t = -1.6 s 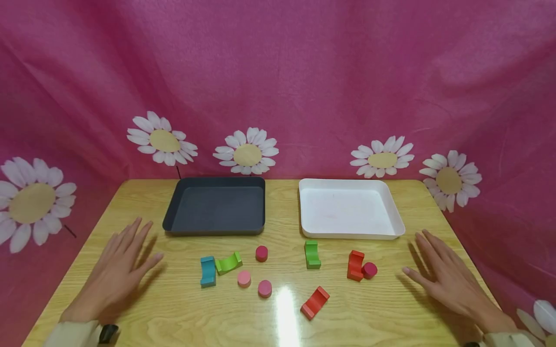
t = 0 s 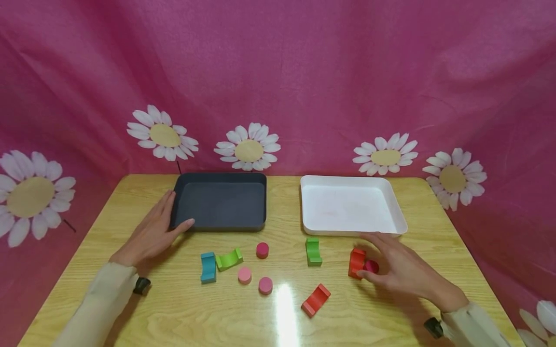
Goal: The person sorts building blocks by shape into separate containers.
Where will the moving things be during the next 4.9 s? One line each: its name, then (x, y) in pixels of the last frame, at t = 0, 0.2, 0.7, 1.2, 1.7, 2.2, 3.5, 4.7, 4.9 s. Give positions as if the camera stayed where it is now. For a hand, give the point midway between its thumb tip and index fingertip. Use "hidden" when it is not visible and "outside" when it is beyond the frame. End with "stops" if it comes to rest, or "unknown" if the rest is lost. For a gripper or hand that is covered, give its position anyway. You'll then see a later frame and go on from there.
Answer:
red arch block: (356, 262) (356, 262) (356, 262) (356, 262) (354, 263) (343, 255) (270, 204) (200, 193) (196, 194)
right hand: (355, 252) (353, 252) (353, 257) (352, 260) (352, 259) (340, 254) (272, 204) (207, 195) (203, 195)

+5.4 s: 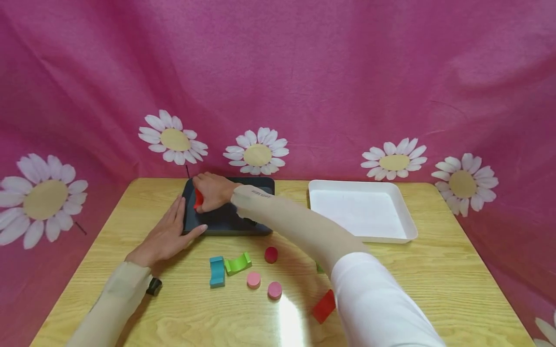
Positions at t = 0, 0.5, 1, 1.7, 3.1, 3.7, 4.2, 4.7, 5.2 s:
right hand: (204, 198) (203, 200) (202, 202) (204, 196) (248, 205) (281, 222) (310, 241) (328, 262) (326, 284)

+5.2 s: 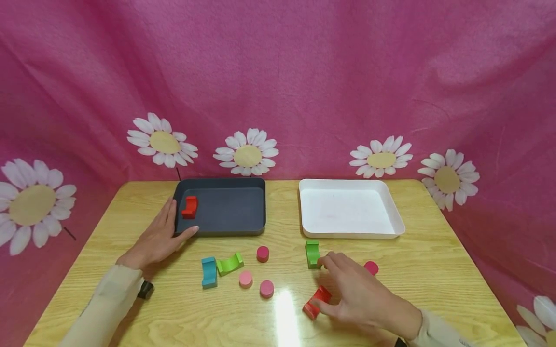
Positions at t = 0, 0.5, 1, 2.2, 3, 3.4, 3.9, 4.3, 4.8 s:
red arch block: (316, 302) (317, 301) (316, 302) (320, 298) (322, 290) (315, 273) (299, 241) (288, 229) (274, 219)
right hand: (316, 280) (312, 294) (311, 299) (316, 294) (320, 285) (315, 268) (300, 240) (290, 228) (276, 218)

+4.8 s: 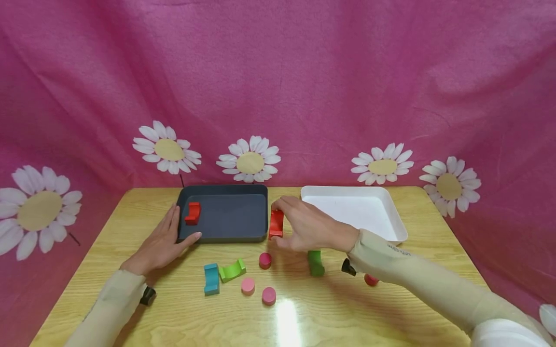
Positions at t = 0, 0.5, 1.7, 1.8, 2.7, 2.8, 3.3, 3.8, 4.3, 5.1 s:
red arch block: (276, 225) (261, 217) (222, 208) (219, 208) (209, 212) stops
right hand: (278, 223) (263, 216) (225, 209) (223, 209) (214, 211) (214, 211) (214, 211) (212, 209) (215, 206) (242, 203)

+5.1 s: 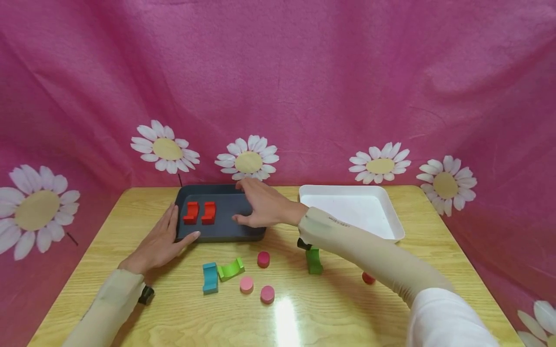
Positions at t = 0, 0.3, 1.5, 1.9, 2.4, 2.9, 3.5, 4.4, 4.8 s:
green arch block: (314, 260) (314, 260) (314, 260) (314, 260) (312, 260) (312, 264) (314, 265) (315, 272) (317, 280)
right hand: (240, 202) (251, 206) (301, 242) (307, 253) (309, 254) (312, 256) (317, 259) (318, 268) (320, 275)

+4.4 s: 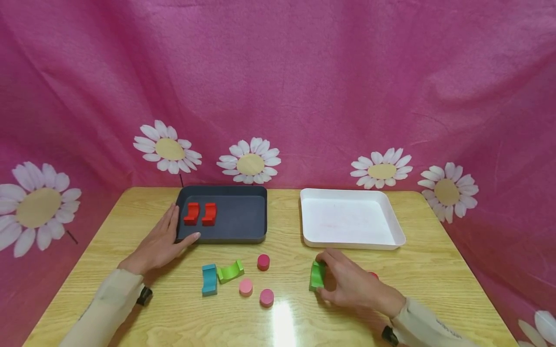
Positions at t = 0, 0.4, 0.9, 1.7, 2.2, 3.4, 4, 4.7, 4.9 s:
green arch block: (317, 276) (319, 284) (323, 288) (318, 272) (308, 250) (245, 211) (228, 208) (227, 211) (227, 213)
right hand: (319, 272) (320, 279) (324, 283) (319, 269) (310, 248) (249, 210) (232, 207) stops

